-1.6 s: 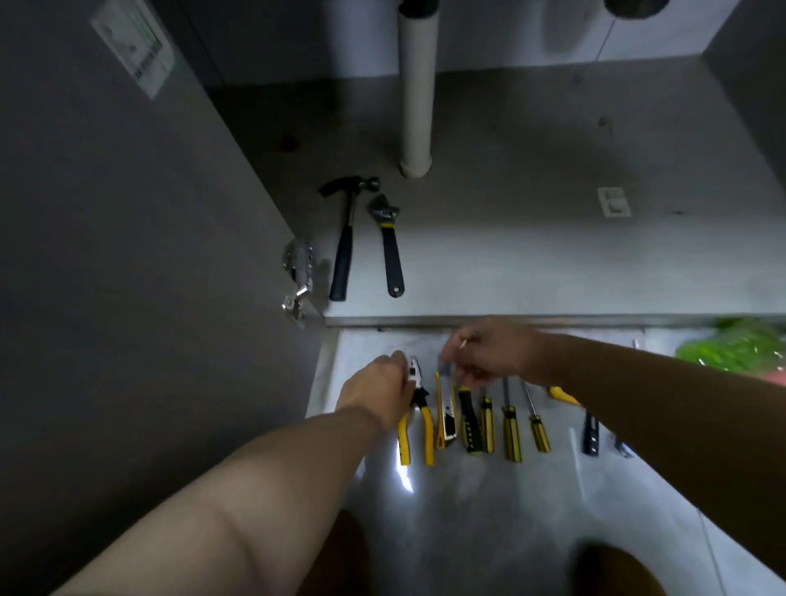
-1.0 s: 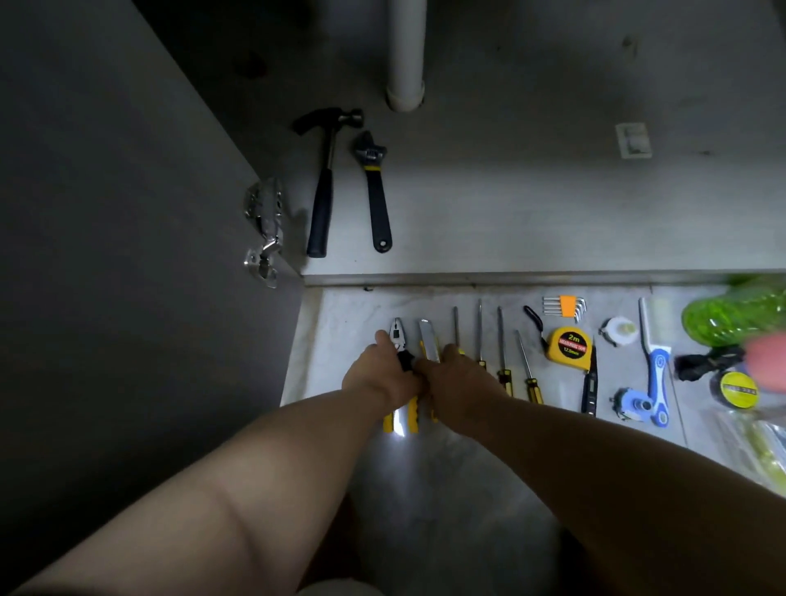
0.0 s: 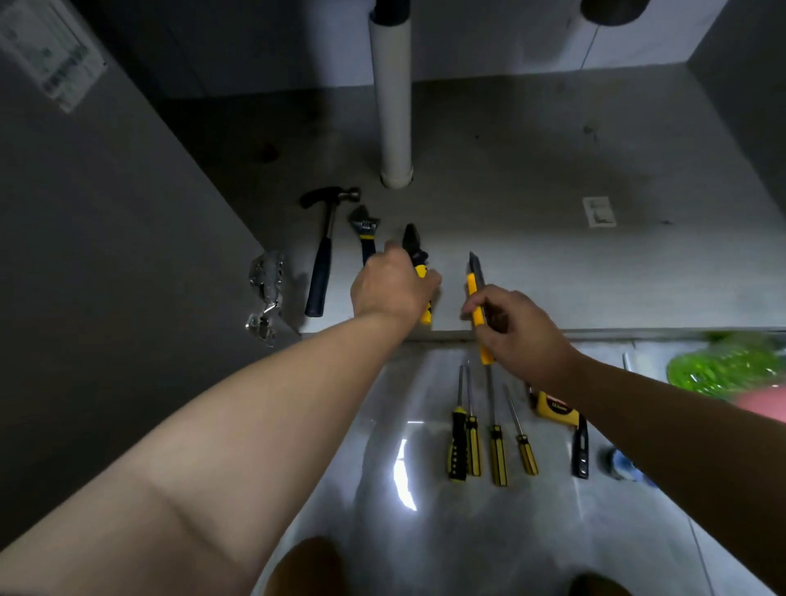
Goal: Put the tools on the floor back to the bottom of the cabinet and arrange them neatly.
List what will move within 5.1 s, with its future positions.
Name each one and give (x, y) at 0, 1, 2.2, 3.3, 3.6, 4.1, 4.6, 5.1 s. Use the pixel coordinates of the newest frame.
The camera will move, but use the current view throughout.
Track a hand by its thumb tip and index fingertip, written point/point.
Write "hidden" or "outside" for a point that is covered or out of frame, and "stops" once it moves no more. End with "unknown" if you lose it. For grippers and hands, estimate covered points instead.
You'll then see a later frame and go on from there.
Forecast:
yellow-handled pliers: (418, 264) (409, 269) (381, 257) stops
yellow utility knife: (478, 307) (444, 256) (421, 257) (407, 265) (426, 259) stops
thick black-and-yellow grip screwdriver: (458, 430) (458, 430) (458, 430) (458, 430) (458, 430) (451, 426) (445, 428) (453, 256)
yellow striped screwdriver: (473, 430) (473, 430) (473, 430) (473, 430) (473, 430) (475, 424) (487, 448) (499, 287)
black adjustable wrench: (366, 240) (357, 239) (353, 254) stops
left hand: (432, 266)/(403, 262) (349, 280)/(353, 253) (400, 289)/(384, 250) (397, 289)/(385, 255) (453, 391)/(460, 373) (468, 469)/(469, 441) (437, 473)/(449, 445) (474, 304)/(468, 269)
right hand: (477, 328)/(464, 316) (428, 324)/(416, 298) (416, 289)/(423, 264) (435, 298)/(423, 269) (481, 389)/(487, 405) (482, 449)/(487, 440) (494, 474)/(505, 480) (490, 309)/(499, 311)

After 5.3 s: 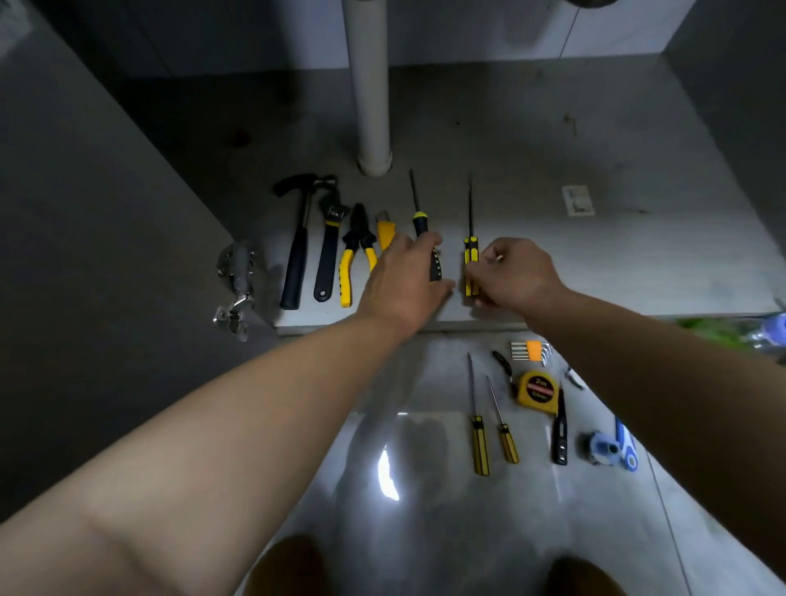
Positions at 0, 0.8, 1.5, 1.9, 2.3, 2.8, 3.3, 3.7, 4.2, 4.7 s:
thick black-and-yellow grip screwdriver: (424, 234) (420, 249) (412, 250) (410, 250) (422, 251) stops
yellow striped screwdriver: (472, 249) (446, 252) (434, 251) stops
long yellow striped screwdriver: (478, 426) (478, 426) (478, 426) (478, 426) (478, 430) (467, 417) (470, 295) (469, 245) (464, 250) (456, 251)
small yellow striped screwdriver: (505, 431) (505, 431) (505, 431) (505, 431) (503, 425) (500, 432) (508, 283) (499, 258) (491, 261) (483, 263)
left hand: (452, 280)/(438, 236) (431, 298)/(425, 244) (426, 292)/(418, 246) (423, 297)/(414, 246) (466, 447)/(486, 421) (461, 465)/(470, 440) (482, 356)/(488, 324) (488, 281)/(485, 252) (477, 291)/(476, 246) (473, 288)/(468, 253)
right hand: (468, 267)/(478, 273) (447, 278)/(450, 244) (437, 277)/(439, 243) (462, 287)/(469, 280) (510, 447)/(521, 449) (501, 461)/(516, 461) (502, 307)/(496, 313) (497, 275)/(507, 281) (488, 272)/(507, 268) (484, 273)/(494, 266)

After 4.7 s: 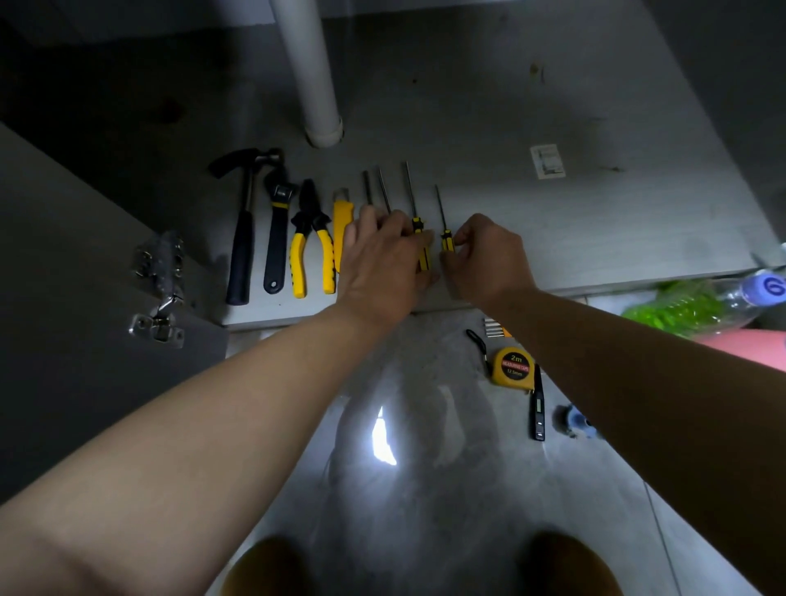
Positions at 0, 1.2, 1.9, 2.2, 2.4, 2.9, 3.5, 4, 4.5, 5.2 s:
yellow tape measure: (515, 367) (513, 371) (449, 391) (465, 378) (470, 271) (379, 132) (384, 135) (379, 141) stops
hex key set in orange holder: (497, 328) (497, 328) (493, 342) (489, 375) (508, 281) (466, 176) (447, 168) stops
left hand: (437, 267)/(430, 227) (494, 383)/(528, 359) (454, 417)/(461, 373) (474, 377)/(487, 373) (458, 274)/(487, 266) (390, 151)/(369, 116) (387, 145)/(376, 113) (416, 168)/(425, 139) (531, 376)/(566, 344) (532, 353)/(544, 351)
right hand: (449, 249)/(459, 240) (558, 393)/(559, 374) (503, 363)/(500, 321) (483, 389)/(483, 392) (503, 299)/(500, 305) (477, 167)/(478, 184) (459, 168)/(462, 187) (519, 232)/(527, 256) (574, 413)/(590, 404) (588, 421)/(597, 412)

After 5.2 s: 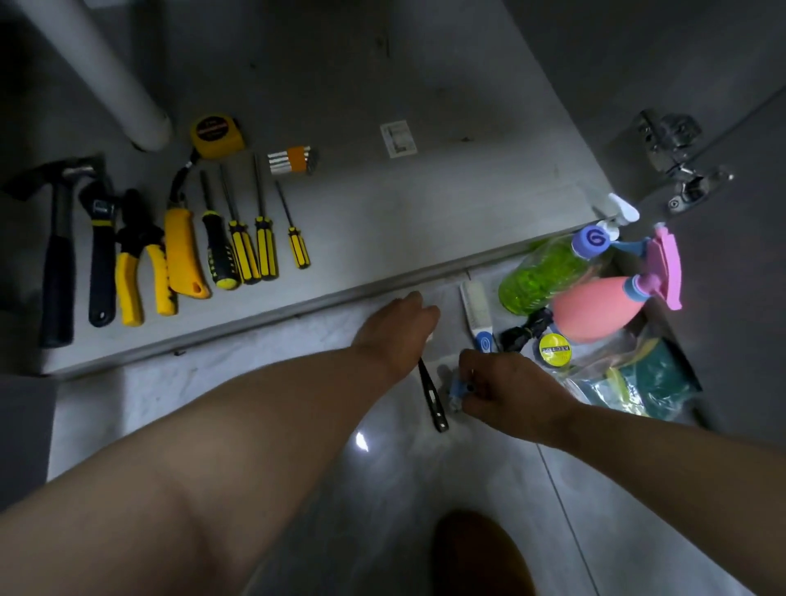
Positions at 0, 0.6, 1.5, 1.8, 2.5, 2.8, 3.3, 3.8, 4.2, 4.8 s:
small white round fitting: (430, 329) (351, 167) (343, 159) stops
small blue round fitting: (459, 390) (394, 226) (363, 210) stops
black voltage tester pen: (432, 396) (432, 396) (429, 382) (377, 376) (319, 219) (317, 210) stops
blue and white brush: (479, 322) (479, 322) (479, 322) (479, 322) (479, 322) (479, 322) (483, 331) (490, 346) (474, 190) (400, 168)
left hand: (410, 335)/(423, 331) (342, 161)/(351, 153) (318, 262)/(340, 241) (296, 299)/(312, 284) (332, 231)/(307, 203) (327, 223)/(306, 194) (353, 268)/(356, 258) (361, 284)/(369, 281) (320, 252)/(342, 214) (315, 260)/(329, 215)
right hand: (463, 394)/(470, 383) (401, 229)/(404, 223) (423, 402)/(442, 381) (383, 402)/(397, 396) (416, 295)/(415, 304) (450, 316)/(446, 322) (490, 406)/(476, 369) (488, 406)/(490, 398) (465, 255)/(461, 257) (436, 234)/(416, 175)

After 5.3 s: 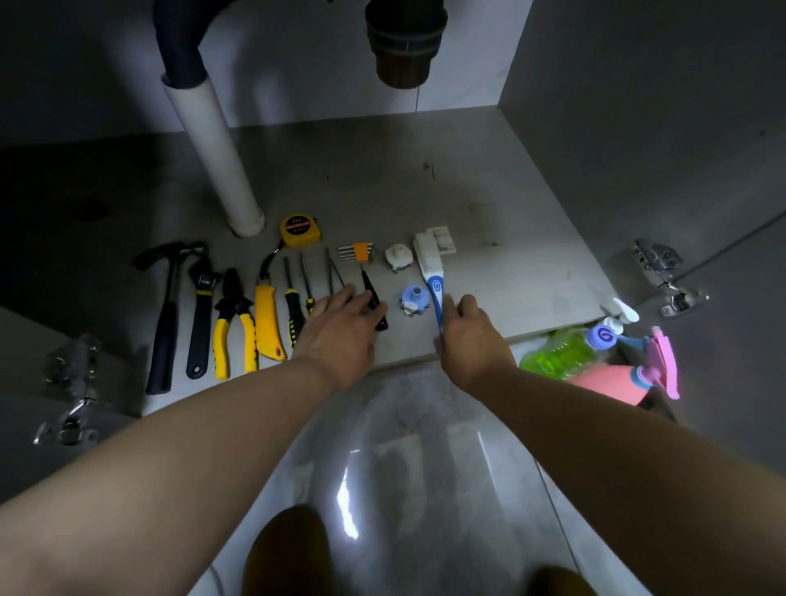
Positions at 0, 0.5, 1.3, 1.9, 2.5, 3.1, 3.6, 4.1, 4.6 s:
tape roll with yellow label: (570, 427) (570, 427) (561, 421) (530, 421) (478, 276) (453, 256) stops
bundled black cord: (548, 410) (548, 410) (543, 405) (490, 401) (441, 307) (462, 300) (464, 300) (483, 309) (483, 309)
left hand: (368, 341)/(384, 297) (441, 423)/(463, 403) (506, 435)/(530, 417) (474, 405)/(471, 401) (439, 320)/(433, 309) (472, 328)/(457, 311) (421, 329)/(432, 315) (516, 406)/(541, 405) (558, 459)/(561, 447)
right hand: (443, 335)/(449, 294) (557, 481)/(545, 459) (563, 457)/(551, 429) (543, 466)/(513, 430) (472, 289)/(486, 266) (455, 297)/(454, 310) (470, 315)/(473, 299) (617, 464)/(629, 504) (658, 454)/(642, 480)

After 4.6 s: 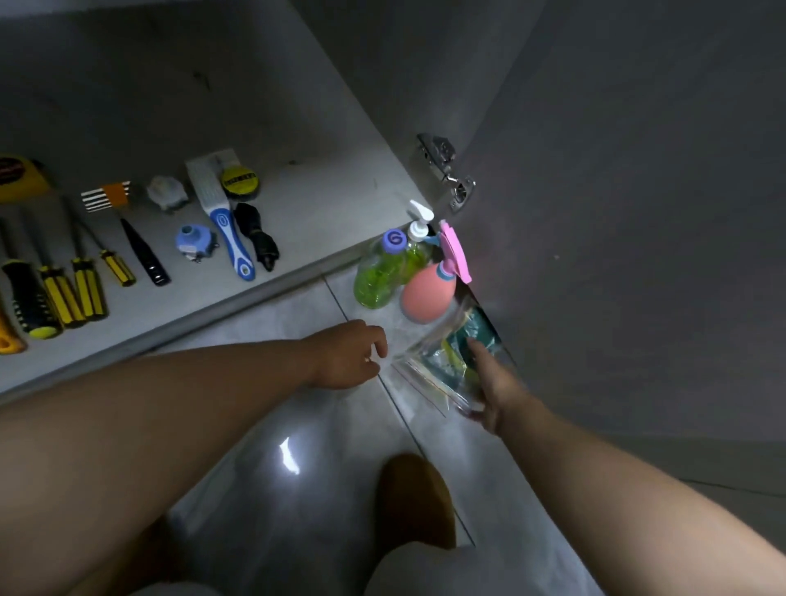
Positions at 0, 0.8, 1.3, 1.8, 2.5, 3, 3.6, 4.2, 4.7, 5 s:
sponges in clear plastic bags: (452, 359) (391, 361) (332, 170) (359, 110) (355, 96) (302, 117) (301, 118) (317, 99) (333, 99) (344, 104)
left hand: (376, 366)/(382, 354) (391, 328)/(406, 368) (343, 170)/(353, 175) (369, 107)/(367, 118) (348, 72)/(350, 87) (386, 179)/(387, 155) (282, 117)/(231, 87) (312, 100)/(251, 62) (337, 142)/(345, 108) (340, 139)/(347, 121)
right hand: (462, 336)/(461, 360) (390, 341)/(367, 342) (337, 144)/(321, 161) (397, 170)/(407, 158) (417, 178)/(404, 162) (445, 259)/(434, 245) (359, 129)/(370, 104) (342, 150)/(341, 150) (365, 144)/(353, 105) (394, 145)/(378, 113)

